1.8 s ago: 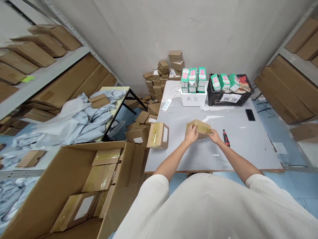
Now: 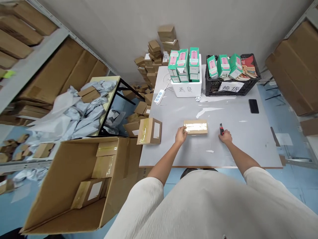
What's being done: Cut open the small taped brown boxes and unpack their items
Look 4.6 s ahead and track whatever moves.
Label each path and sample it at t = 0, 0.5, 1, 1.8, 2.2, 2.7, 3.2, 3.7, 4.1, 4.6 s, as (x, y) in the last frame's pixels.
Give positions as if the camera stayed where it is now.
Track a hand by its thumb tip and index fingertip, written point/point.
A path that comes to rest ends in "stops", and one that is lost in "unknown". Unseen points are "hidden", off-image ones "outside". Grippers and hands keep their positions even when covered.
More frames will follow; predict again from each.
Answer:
red and black utility knife: (222, 131) (221, 130) (201, 123) (194, 126) (194, 125) (194, 126) (194, 125) (194, 125) (195, 125) (208, 125)
left hand: (186, 132)/(187, 128) (186, 132)/(187, 128) (187, 136)/(190, 130) (187, 139)/(191, 130) stops
right hand: (220, 135)/(223, 133) (220, 131)/(221, 129) (203, 125)/(203, 124) (197, 125)/(197, 125) (197, 125)/(197, 126) (197, 126)/(197, 126) (197, 126)/(197, 126) (198, 126)/(197, 126) (199, 126)/(200, 126) (214, 126)/(212, 126)

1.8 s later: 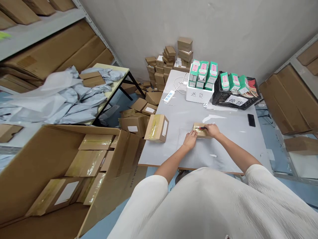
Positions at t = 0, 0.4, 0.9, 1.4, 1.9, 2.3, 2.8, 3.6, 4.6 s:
red and black utility knife: (204, 128) (204, 128) (204, 128) (204, 128) (204, 128) (204, 128) (216, 130) (221, 132) (222, 136)
left hand: (194, 140)/(199, 133) (194, 140)/(199, 132) (194, 141)/(199, 133) (194, 141)/(199, 133) (194, 141)/(199, 132) (195, 141)/(198, 133) (195, 141)/(198, 133) (206, 138)/(207, 133) (205, 138)/(208, 132)
right hand: (206, 129)/(204, 129) (206, 129)/(205, 129) (206, 129)/(205, 129) (206, 129)/(205, 130) (206, 129)/(205, 129) (207, 130)/(207, 130) (221, 131)/(218, 131) (223, 132)/(222, 133) (219, 138)/(220, 139)

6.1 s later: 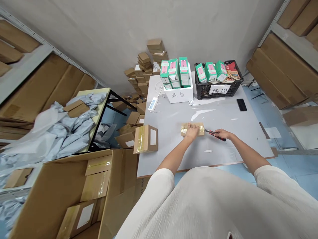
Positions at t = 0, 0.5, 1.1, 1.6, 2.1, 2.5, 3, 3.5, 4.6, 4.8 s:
red and black utility knife: (214, 134) (214, 131) (213, 131) (210, 130) (210, 131) (211, 129) (211, 129) (210, 124) (199, 128) (199, 128)
left hand: (195, 134)/(198, 129) (195, 135)/(198, 130) (195, 128)/(196, 123) (195, 128)/(197, 123) (194, 129)/(197, 122) (194, 130)/(198, 122) (194, 131)/(197, 123) (196, 133)/(196, 126) (190, 133)/(191, 130) (194, 133)/(192, 128)
right hand: (211, 135)/(214, 137) (212, 132)/(214, 133) (213, 132)/(210, 129) (212, 133)/(209, 129) (211, 133)/(209, 129) (213, 131)/(210, 127) (214, 130)/(210, 127) (210, 127)/(209, 124) (200, 131)/(200, 129) (199, 132)/(200, 130)

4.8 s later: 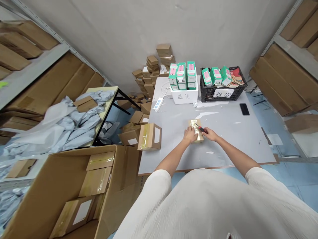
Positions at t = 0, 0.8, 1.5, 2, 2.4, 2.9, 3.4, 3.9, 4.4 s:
small taped brown box: (196, 131) (193, 131) stops
red and black utility knife: (202, 129) (204, 127) (209, 129) (207, 130) (206, 130) (207, 131) (210, 134) stops
left hand: (198, 134)/(195, 129) (193, 139)/(196, 131) stops
right hand: (202, 132)/(203, 131) (203, 130)/(204, 130) (210, 130)/(210, 131) (210, 131)/(209, 131) (207, 130)/(208, 131) (209, 133)/(209, 133) (210, 136)/(211, 137) stops

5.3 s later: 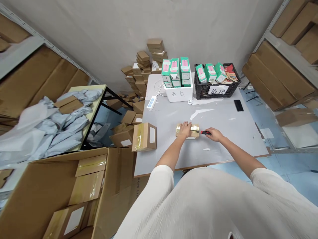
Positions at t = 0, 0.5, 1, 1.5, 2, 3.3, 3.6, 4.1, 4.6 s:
red and black utility knife: (205, 133) (205, 132) (206, 131) (204, 132) (210, 125) (216, 130) stops
left hand: (191, 132)/(191, 124) (190, 129)/(192, 124) (190, 130)/(192, 124) (190, 130)/(191, 125) (190, 130)/(190, 126) (183, 135)/(184, 134) (180, 136)/(177, 131) (179, 140)/(178, 132) (180, 136)/(181, 126)
right hand: (206, 135)/(204, 132) (206, 135)/(204, 132) (207, 134)/(205, 131) (205, 134)/(203, 130) (212, 129)/(211, 125) (200, 130)/(199, 125) (198, 131)/(195, 125) (197, 123)/(199, 121) (195, 129)/(193, 126)

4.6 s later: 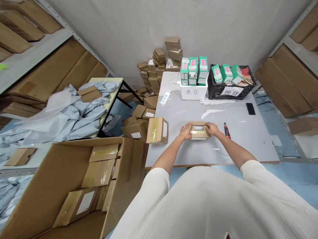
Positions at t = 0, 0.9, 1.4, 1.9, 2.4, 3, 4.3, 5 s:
translucent white packing wrap: (199, 128) (199, 128) (199, 128) (199, 128) (199, 128) (199, 128) (191, 134) (197, 135)
left hand: (191, 133)/(193, 124) (192, 144)/(194, 129) (191, 142)/(196, 134) (191, 140)/(191, 129) (190, 139)/(188, 126) (191, 141)/(191, 125) stops
right hand: (206, 128)/(204, 125) (207, 140)/(204, 125) (208, 139)/(202, 132) (206, 135)/(205, 131) (214, 133)/(213, 132) (211, 132)/(208, 130) (194, 136)/(193, 133) (197, 137)/(197, 134)

